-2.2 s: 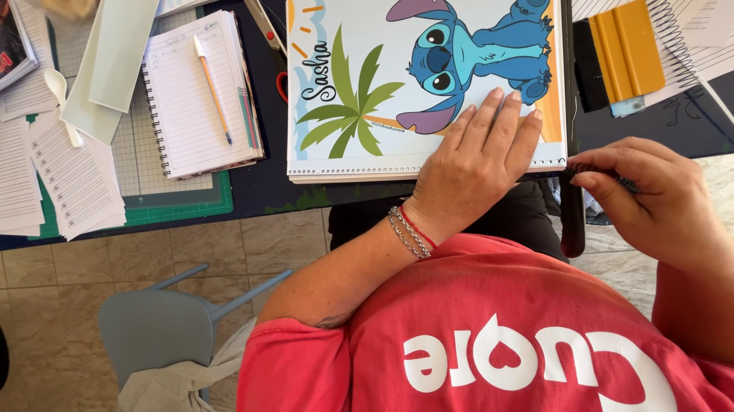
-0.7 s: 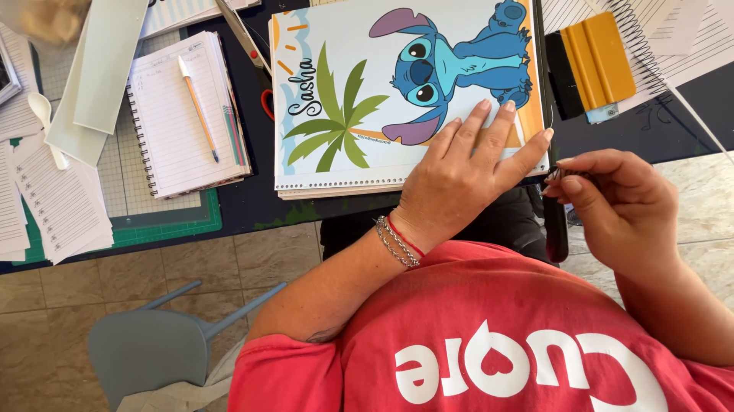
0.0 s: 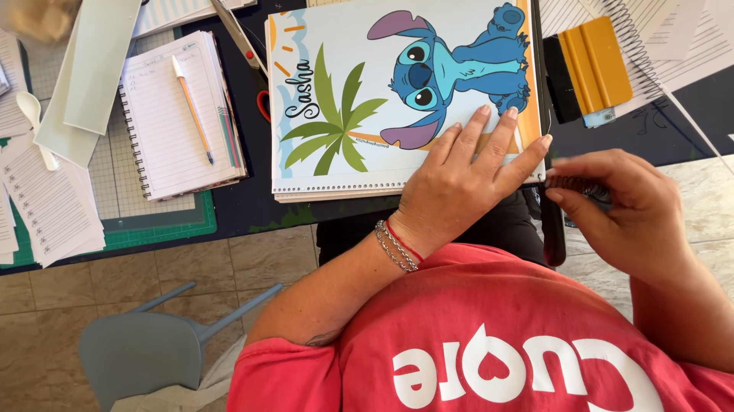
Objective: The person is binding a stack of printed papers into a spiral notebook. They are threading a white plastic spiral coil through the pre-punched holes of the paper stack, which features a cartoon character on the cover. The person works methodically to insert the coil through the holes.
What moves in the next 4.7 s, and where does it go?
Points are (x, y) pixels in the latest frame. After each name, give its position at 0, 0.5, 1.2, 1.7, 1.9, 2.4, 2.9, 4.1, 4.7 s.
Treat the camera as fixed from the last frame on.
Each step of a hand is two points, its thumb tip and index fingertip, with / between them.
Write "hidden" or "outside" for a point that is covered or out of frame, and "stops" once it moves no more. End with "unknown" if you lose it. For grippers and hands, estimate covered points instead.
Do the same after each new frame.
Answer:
punched paper stack with Stitch cover: (404, 96) (404, 94) (404, 92) (404, 89) (397, 75) (394, 21) (401, 51) (412, 27) (419, 48)
black spiral binding coil: (579, 183) (572, 180) (558, 174) (603, 171) (635, 117) outside (724, 81) outside outside
left hand: (517, 151)/(543, 139) (513, 149)/(539, 133) (515, 148)/(534, 134) (516, 139)/(531, 125) (507, 116)/(529, 100) (555, 0)/outside outside outside outside
right hand: (551, 189)/(562, 170) (550, 182)/(555, 170) (554, 168)/(559, 173) (557, 174)/(562, 153) (584, 122)/(579, 103) outside outside outside outside

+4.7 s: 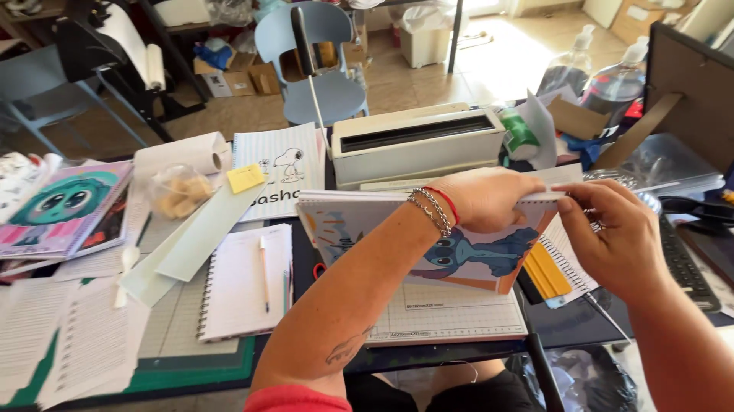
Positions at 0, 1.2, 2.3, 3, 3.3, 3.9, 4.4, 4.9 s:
black spiral binding coil: (594, 220) (593, 220) (586, 215) (602, 217) (597, 223) (592, 225) (572, 213) (567, 212)
left hand: (522, 221)/(531, 211) (524, 228)/(530, 213) (520, 220)/(516, 213) (521, 217)/(522, 213) (522, 217)/(527, 211) (523, 218)/(525, 212) (525, 220)/(531, 211) (526, 220)/(532, 216)
right hand: (567, 200)/(559, 191) (562, 205)/(555, 195) (564, 204)/(568, 195) (575, 198)/(567, 183) (564, 217)/(562, 191) (564, 205)/(568, 194) stops

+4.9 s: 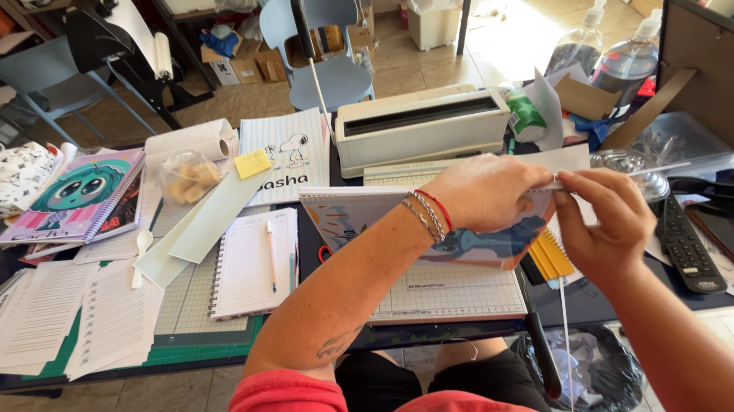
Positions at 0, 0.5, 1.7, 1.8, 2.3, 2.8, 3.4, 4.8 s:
black spiral binding coil: (570, 192) (611, 210) (605, 235) (609, 201) (602, 190) (602, 197) (601, 188) (592, 252)
left hand: (529, 201)/(535, 197) (528, 205)/(535, 196) (530, 210)/(527, 202) (537, 222)/(529, 200) (528, 216)/(523, 197) (527, 218)/(528, 199) (524, 218)/(523, 195) (526, 214)/(516, 191)

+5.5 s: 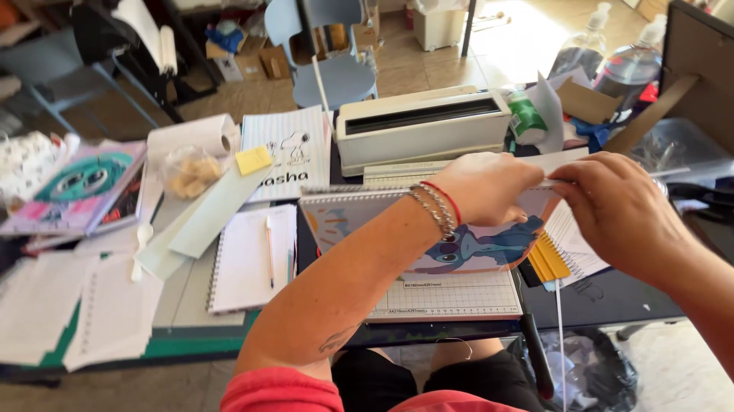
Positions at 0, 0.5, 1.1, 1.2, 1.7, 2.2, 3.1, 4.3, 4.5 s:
black spiral binding coil: (573, 261) (570, 260) (575, 262) (576, 263) (576, 261) (584, 260) (597, 257) (594, 209) (596, 208)
left hand: (521, 216)/(519, 193) (519, 216)/(521, 194) (523, 223)/(520, 196) (525, 221)/(521, 192) (493, 227)/(497, 203) (499, 221)/(505, 191) (483, 234)/(498, 186) (417, 214)/(421, 185) (417, 213)/(420, 189)

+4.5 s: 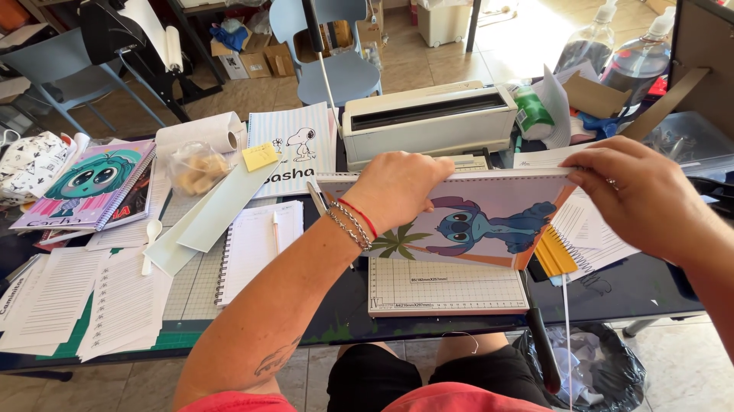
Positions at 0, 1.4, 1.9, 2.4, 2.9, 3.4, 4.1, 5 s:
punched paper stack with Stitch cover: (445, 220) (439, 268) stops
black spiral binding coil: (608, 200) (556, 333) (554, 331) (548, 324) (579, 333) (547, 326) (544, 325) (566, 334)
left hand: (426, 207)/(430, 183) (428, 296)/(429, 305) (520, 325)/(524, 321) (524, 325)/(527, 316) stops
right hand: (576, 173)/(567, 163) (540, 340)/(554, 318) (540, 339)/(555, 331) (543, 334)/(549, 325) (543, 334)/(546, 328) (552, 333)/(554, 332) (548, 336)/(546, 327) (547, 335)/(550, 325)

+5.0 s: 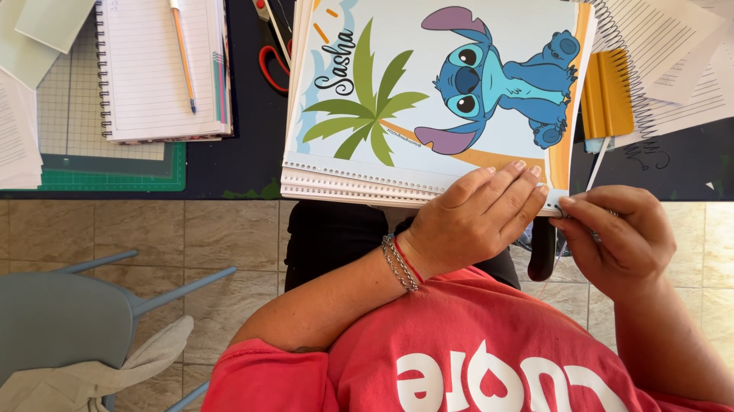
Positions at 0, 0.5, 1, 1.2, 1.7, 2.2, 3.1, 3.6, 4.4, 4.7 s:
punched paper stack with Stitch cover: (436, 98) (434, 99) (432, 97) (433, 96) (431, 94) (433, 98) (439, 109) (433, 111) (425, 112) (421, 113)
black spiral binding coil: (596, 223) (559, 212) (561, 210) (562, 211) (564, 214) (559, 212) (581, 211) stops
left hand: (530, 205)/(545, 186) (529, 206)/(546, 186) (528, 204)/(543, 186) (527, 204)/(540, 186) (494, 187)/(511, 163) (481, 196)/(502, 175) (405, 182)/(433, 186) (402, 195)/(428, 181) (314, 204)/(292, 155) (315, 204)/(287, 154)
right hand: (559, 213)/(570, 201) (555, 214)/(561, 205) (553, 210)/(560, 211) (552, 210)/(559, 211) (543, 216)/(560, 195) (550, 222)/(552, 200) (364, 34)/outside (373, 39)/outside (366, 29)/outside (365, 26)/outside

